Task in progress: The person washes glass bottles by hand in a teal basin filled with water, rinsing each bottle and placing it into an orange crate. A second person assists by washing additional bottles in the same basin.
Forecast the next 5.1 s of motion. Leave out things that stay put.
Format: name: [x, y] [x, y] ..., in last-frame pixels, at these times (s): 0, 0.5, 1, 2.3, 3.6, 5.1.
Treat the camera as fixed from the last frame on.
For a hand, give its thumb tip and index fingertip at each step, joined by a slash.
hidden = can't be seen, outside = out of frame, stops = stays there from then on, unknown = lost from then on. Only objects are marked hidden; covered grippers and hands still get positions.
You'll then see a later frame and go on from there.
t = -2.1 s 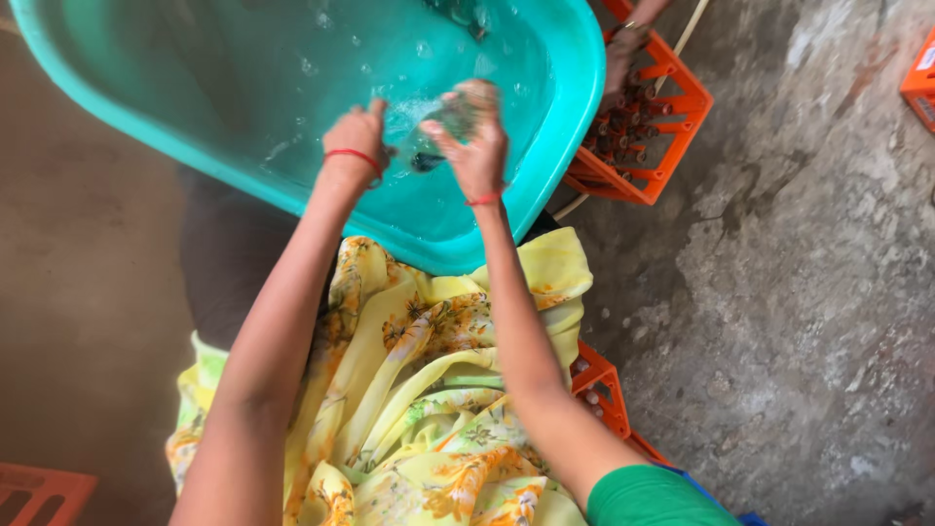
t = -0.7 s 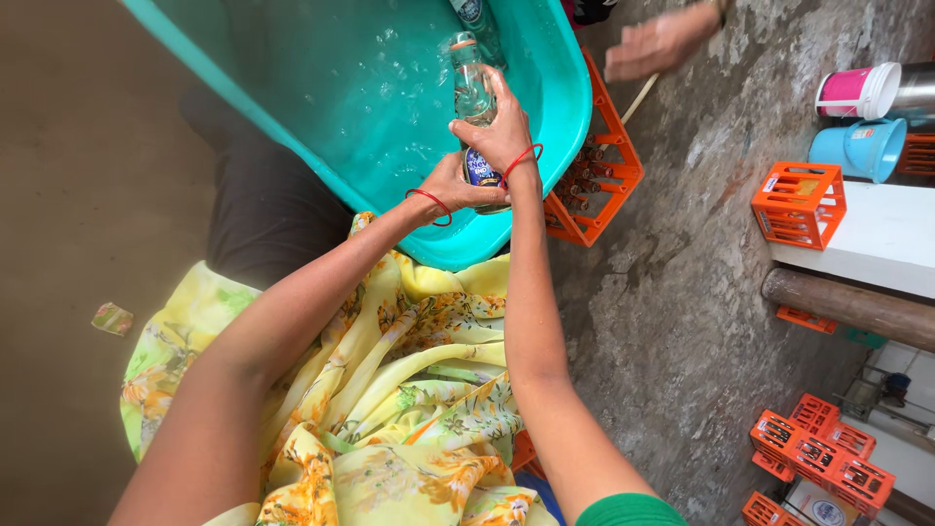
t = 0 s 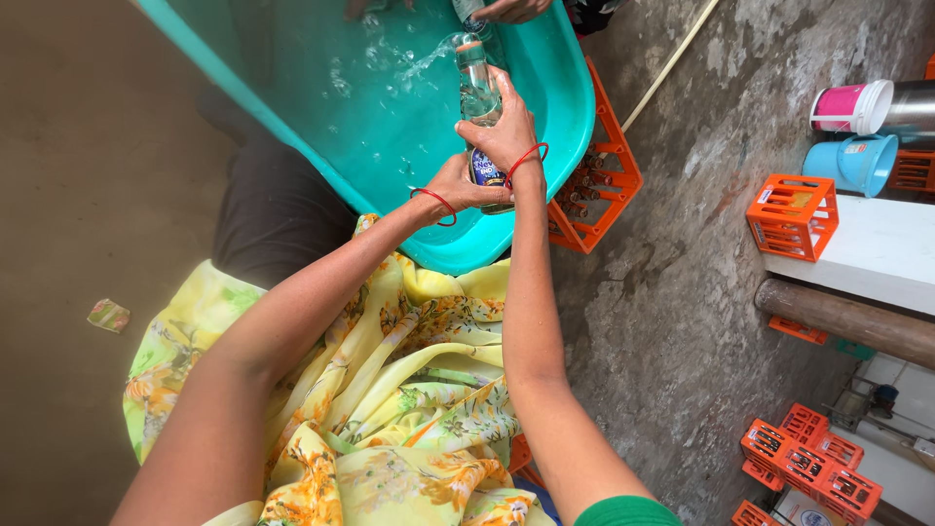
clear glass bottle with blue label: [484, 124] [486, 123] [488, 134] [497, 142] stops
left hand: [511, 201]/[506, 175] [513, 201]/[508, 172] [512, 205]/[509, 183] [522, 213]/[522, 184] [524, 215]/[519, 187] [514, 216]/[504, 169]
right hand: [457, 128]/[479, 71] [459, 127]/[482, 68] [464, 134]/[488, 77] [473, 143]/[499, 85] [476, 145]/[501, 90] [469, 142]/[485, 102]

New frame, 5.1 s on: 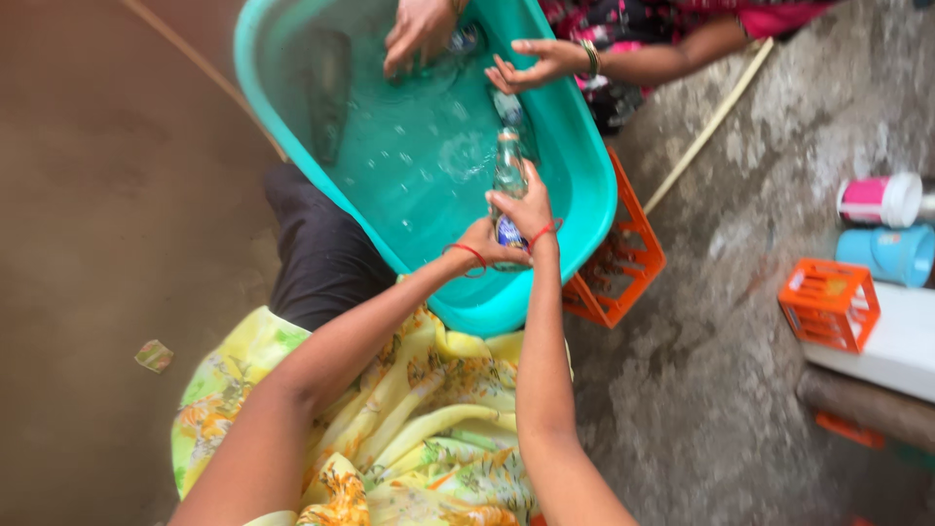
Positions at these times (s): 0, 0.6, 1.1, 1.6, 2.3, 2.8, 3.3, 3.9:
clear glass bottle with blue label: [510, 197] [499, 212] [494, 212] [494, 202] [458, 215] [455, 219] [448, 220] [443, 163]
left hand: [527, 263]/[518, 220] [529, 254]/[525, 250] [529, 251]/[526, 247] [532, 249]/[526, 244] [436, 231]/[439, 214] [419, 223]/[426, 212] [420, 226]/[427, 218] [395, 142]/[399, 116]
right hand: [487, 195]/[502, 160] [481, 208]/[499, 174] [477, 213]/[493, 175] [473, 196]/[485, 160] [448, 206]/[468, 196] [444, 213]/[464, 199] [437, 214]/[458, 199] [429, 165]/[456, 133]

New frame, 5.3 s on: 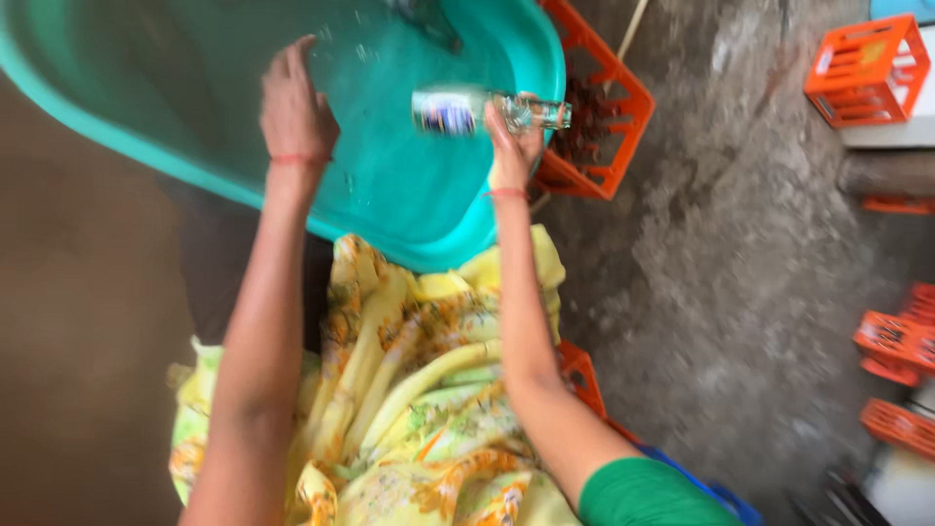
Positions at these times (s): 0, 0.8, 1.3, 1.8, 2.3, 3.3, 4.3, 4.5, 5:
clear glass bottle with blue label: [485, 113] [534, 188] [550, 211] [552, 203] [548, 205] [545, 204] [536, 204] [543, 209] [684, 191]
left hand: [323, 109]/[313, 51] [106, 429]/[80, 405] [223, 338]/[209, 306] [329, 234]/[318, 187] [312, 221]/[299, 186] [302, 225]/[287, 193] [302, 211]/[293, 182] [302, 207]/[295, 177] [304, 190]/[311, 169]
right hand: [495, 126]/[526, 106] [506, 184]/[533, 134] [528, 203]/[526, 157] [534, 193]/[528, 152] [534, 195]/[523, 162] [530, 194]/[514, 164] [518, 184]/[494, 173] [519, 189]/[494, 180] [666, 168]/[708, 173]

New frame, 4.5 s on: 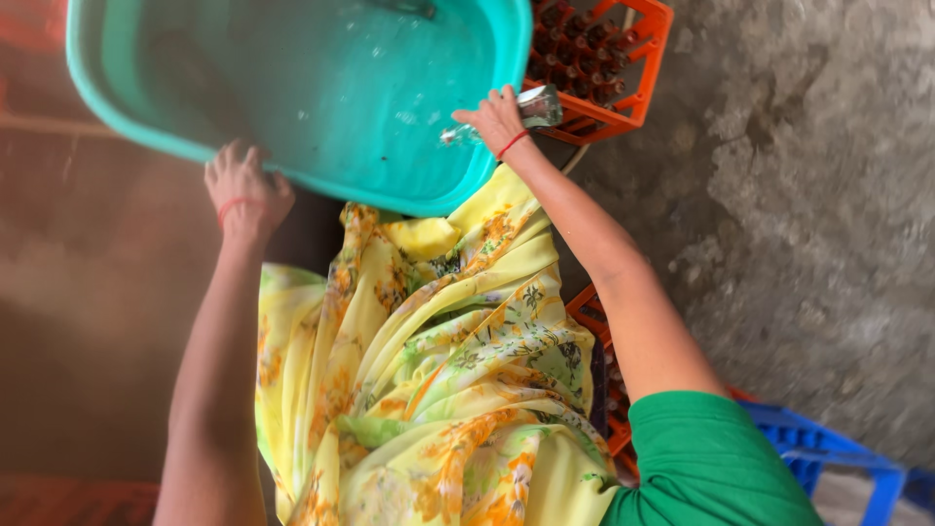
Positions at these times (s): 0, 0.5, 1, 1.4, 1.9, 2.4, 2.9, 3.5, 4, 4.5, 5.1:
clear glass bottle with blue label: [504, 117] [645, 33] [579, 33] [564, 41] [540, 60] [550, 50] hidden hidden hidden hidden hidden
clear glass bottle with blue label: [197, 73] [197, 73] [197, 73] [197, 73] [197, 73] [197, 73] [197, 73] [197, 73] [196, 114] [273, 106] [276, 42]
left hand: [275, 176]/[263, 155] [264, 158]/[265, 140] [279, 123]/[280, 101] [286, 113]/[287, 91] [290, 112]/[292, 91] [309, 117]/[311, 94] [333, 130]/[330, 105] [346, 156]/[323, 112] [253, 134]/[220, 141] [325, 144]/[319, 151] [342, 152]/[322, 122]
right hand: [480, 111]/[454, 113] [625, 23]/[672, 3] [561, 35]/[584, 19] [541, 44]/[567, 22] [529, 65]/[530, 48] [564, 25]/[562, 16] [627, 122]/[627, 115] [411, 97]/[418, 82] [333, 93]/[325, 76] [309, 110]/[288, 91] [432, 144]/[426, 131]

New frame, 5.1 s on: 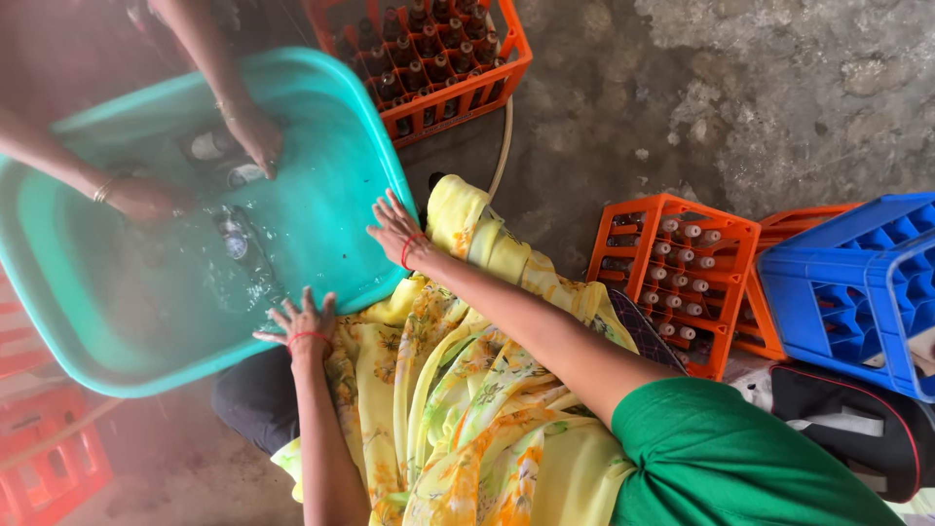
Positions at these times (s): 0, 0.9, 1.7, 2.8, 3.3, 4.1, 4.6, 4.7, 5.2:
orange plastic bottle crate: [424, 56] [424, 56] [424, 56] [410, 31] [428, 31] [467, 23] [470, 8] [460, 7] outside
left hand: [332, 296]/[305, 287] [360, 308]/[313, 282] [356, 319]/[326, 291] [359, 293]/[326, 262] [350, 298]/[320, 263] [349, 304]/[317, 270] [352, 301]/[314, 266] [355, 298]/[317, 263] [361, 302]/[326, 266]
right hand: [383, 231]/[372, 225] [364, 240]/[367, 242] [368, 244]/[369, 246] [387, 100]/[388, 87] [461, 115]/[452, 97] [508, 62]/[499, 79] [499, 66]/[496, 67] [488, 59]/[487, 62] [478, 4]/[487, 15]

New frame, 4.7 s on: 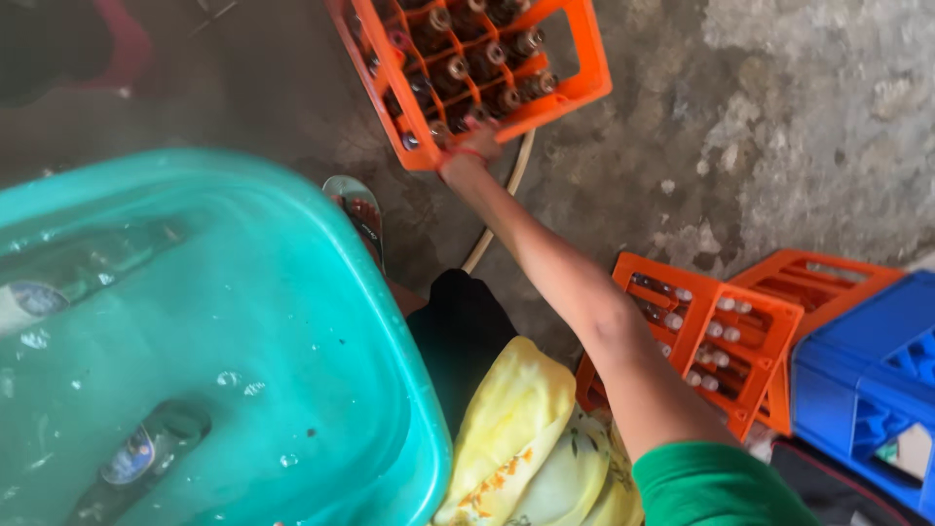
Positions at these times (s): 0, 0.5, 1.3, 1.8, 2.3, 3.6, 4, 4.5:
orange plastic bottle crate: [467, 61] [492, 19] [397, 94] stops
left hand: [341, 513]/[280, 469] [350, 516]/[294, 468] [317, 508]/[254, 480] [253, 494]/[214, 477] outside outside outside outside
right hand: [493, 119]/[490, 119] [480, 32]/[488, 44] [508, 264]/[500, 249] [585, 400]/[578, 383] [568, 460]/[550, 451] [386, 511]/[361, 504] [355, 520]/[355, 508] outside/[351, 522]

